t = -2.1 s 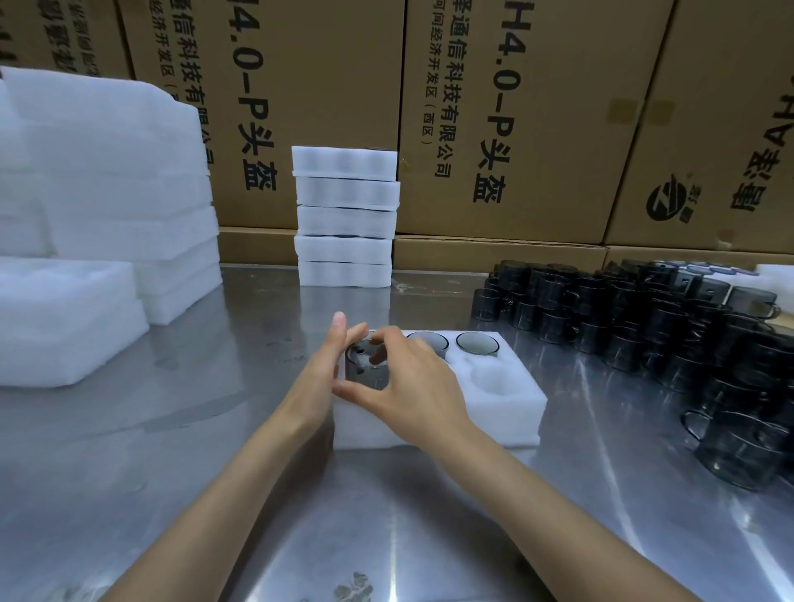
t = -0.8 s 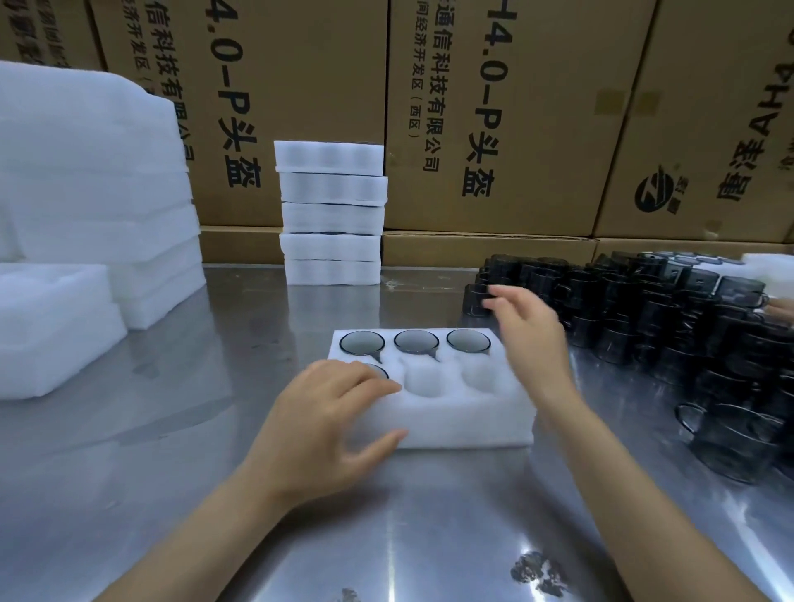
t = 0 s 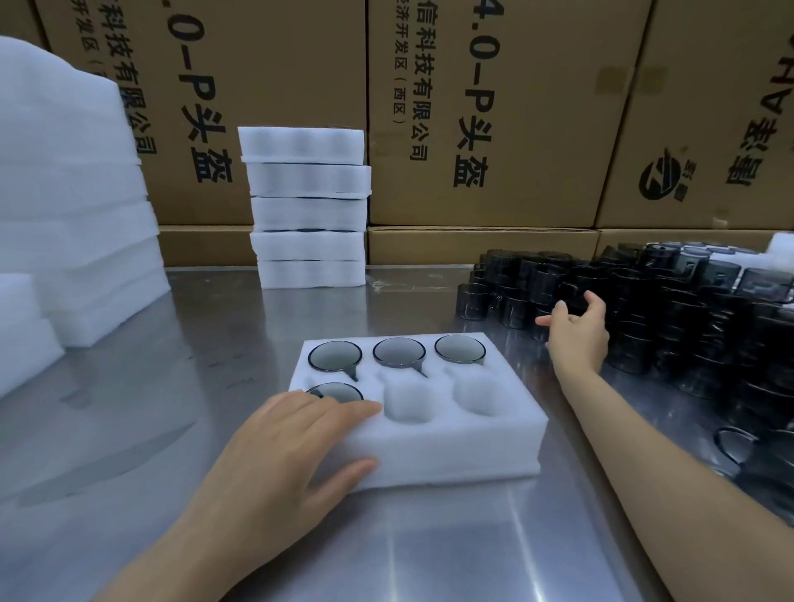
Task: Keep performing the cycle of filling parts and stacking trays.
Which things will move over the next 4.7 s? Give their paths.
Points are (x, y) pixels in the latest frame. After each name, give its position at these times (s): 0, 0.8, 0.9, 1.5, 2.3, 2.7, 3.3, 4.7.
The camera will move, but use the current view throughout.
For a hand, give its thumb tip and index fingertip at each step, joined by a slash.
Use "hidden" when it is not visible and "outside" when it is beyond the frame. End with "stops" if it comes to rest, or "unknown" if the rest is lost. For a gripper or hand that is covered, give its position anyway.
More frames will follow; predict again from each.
smoky glass mug: (572, 302) (557, 299) (555, 284) (450, 371) (396, 376) (404, 382) (400, 387) (410, 402)
left hand: (371, 457)/(373, 412) (372, 459)/(374, 413) (371, 461)/(374, 412) (371, 460)/(373, 411) (374, 460)/(377, 408) (371, 461)/(357, 417) (370, 464)/(349, 425) (375, 467)/(394, 415)
right hand: (565, 302)/(592, 293) (553, 293)/(553, 296) (558, 286)/(560, 291) (419, 327)/(440, 334) (367, 396)/(416, 396) (359, 403)/(402, 362) (365, 398)/(369, 332) (576, 343)/(590, 331)

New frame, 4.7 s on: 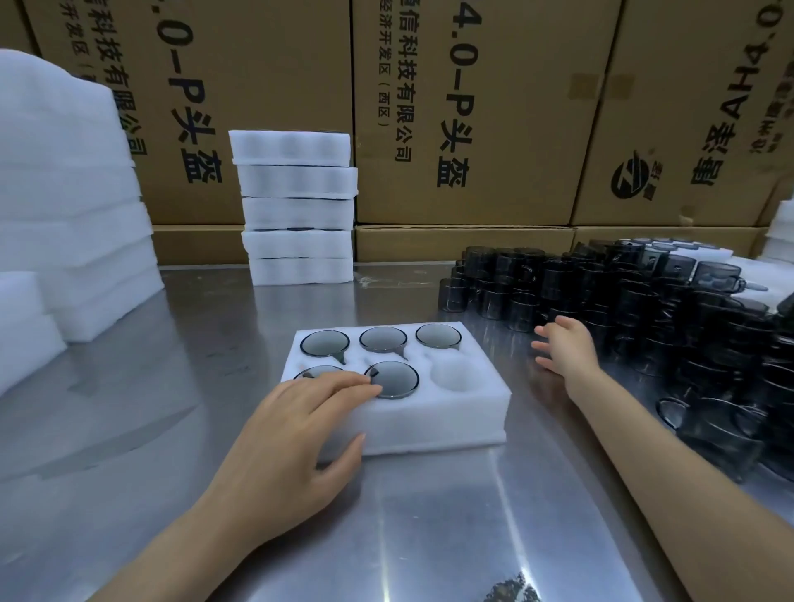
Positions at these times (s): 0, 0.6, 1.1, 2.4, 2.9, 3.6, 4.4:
smoky glass mug: hidden (522, 332) (503, 334) (468, 322) (450, 354) (457, 368) (455, 376)
left hand: (361, 435)/(377, 391) (360, 430)/(378, 392) (358, 432)/(376, 392) (355, 434)/(375, 393) (355, 434)/(375, 393) (446, 421)/(446, 342) (439, 424)/(431, 347)
right hand: (544, 331)/(559, 319) (513, 323)/(512, 327) (485, 358)/(474, 343) (440, 318)/(452, 281) (420, 354)/(421, 330) (473, 352)/(448, 308) (470, 360)/(462, 326)

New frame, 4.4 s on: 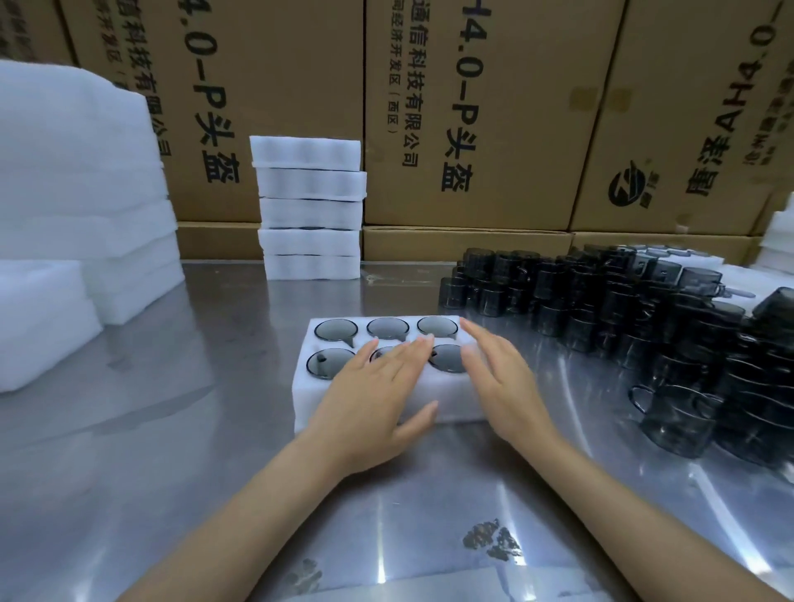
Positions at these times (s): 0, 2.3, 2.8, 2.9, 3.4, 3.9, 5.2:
white foam tray: (396, 371) hidden hidden (303, 119) stops
white foam tray: (35, 295) (35, 295) (35, 295) (35, 295) (35, 295) (35, 295) (309, 353)

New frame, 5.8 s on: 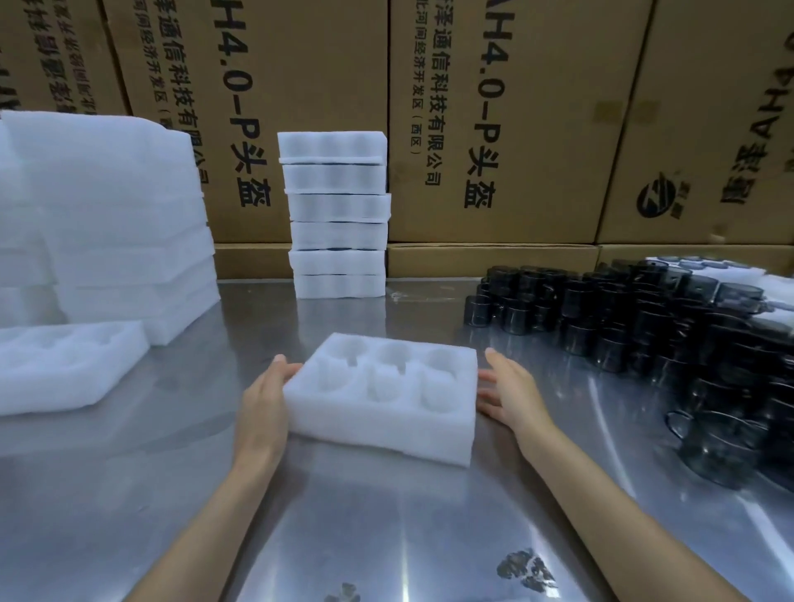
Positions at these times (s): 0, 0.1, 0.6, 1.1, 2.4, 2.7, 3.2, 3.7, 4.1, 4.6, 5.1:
white foam tray: (382, 395) (398, 397) (434, 399) stops
smoky glass mug: (721, 447) (721, 447) (721, 447) (679, 433) (424, 366) (400, 362) (387, 322) (375, 349) (373, 350) (370, 357) (374, 358)
left hand: (281, 354)/(314, 371) (289, 360)/(311, 384) (323, 385)/(329, 393) (325, 384)/(331, 393) (381, 368)/(368, 327) (413, 375)/(410, 324) (401, 367)/(356, 300) (396, 390)/(388, 330) (391, 362)/(365, 310) (354, 372)/(372, 348) (357, 391)/(359, 339)
right hand: (483, 349)/(473, 359) (494, 347)/(484, 350) (597, 396)/(613, 388) (586, 398)/(581, 389) (436, 355)/(407, 358) (416, 355)/(383, 345) (385, 334)/(396, 290) (374, 363)/(374, 313) (392, 342)/(381, 310) (386, 358)/(377, 347) (479, 302)/(467, 302)

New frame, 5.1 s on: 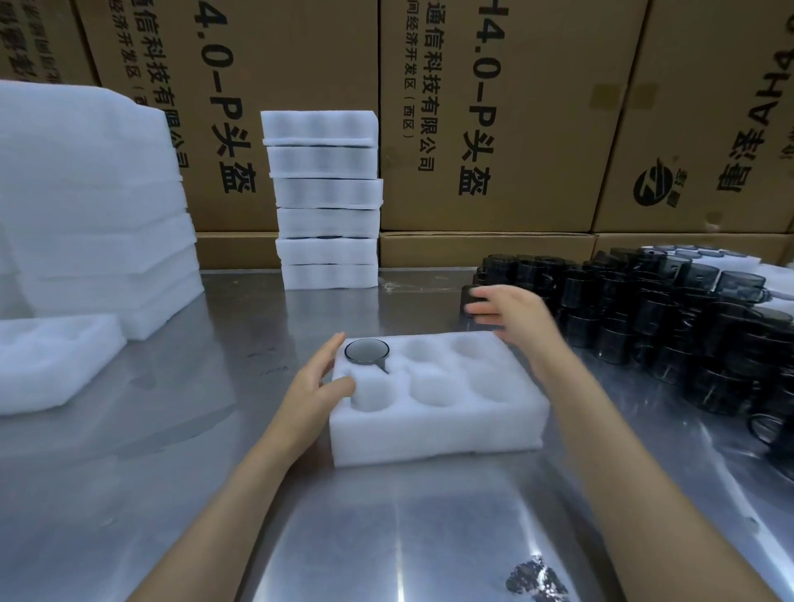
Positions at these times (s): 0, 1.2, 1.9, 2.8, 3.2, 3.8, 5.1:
smoky glass mug: hidden (464, 308) (503, 275) (422, 345) (423, 348) stops
left hand: (349, 388)/(351, 332) (346, 357)/(362, 341) (341, 366)/(361, 342) (345, 362)/(364, 340) (352, 338)/(364, 316) (423, 378)/(427, 341) (357, 352)/(369, 331)
right hand: (478, 292)/(465, 292) (463, 319)/(474, 321) (497, 253)/(512, 256) (410, 311)/(443, 334) (444, 290)/(453, 326) (445, 355)/(421, 336) (553, 306)/(567, 275)

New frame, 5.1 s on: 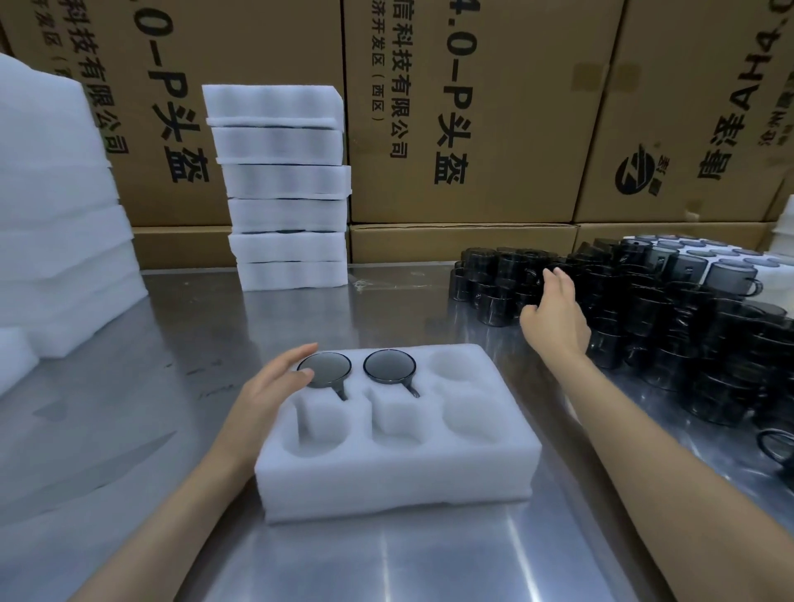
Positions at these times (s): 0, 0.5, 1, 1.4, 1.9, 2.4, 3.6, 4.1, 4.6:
smoky glass mug: hidden (560, 317) (486, 307) (452, 329) (457, 352) (453, 360) stops
left hand: (310, 369)/(325, 344) (315, 372)/(325, 343) (311, 368)/(325, 343) (310, 367)/(323, 344) (311, 369)/(323, 342) (319, 356)/(325, 323) (352, 371)/(373, 368) (274, 358)/(299, 352) (274, 357)/(301, 350)
right hand: (538, 306)/(551, 270) (563, 293)/(565, 289) (492, 260)/(482, 313) (462, 319)/(470, 345) (469, 349)/(487, 370) (495, 323)/(473, 294) (509, 335)/(513, 317) (489, 319)/(494, 289) (482, 314)/(490, 310)

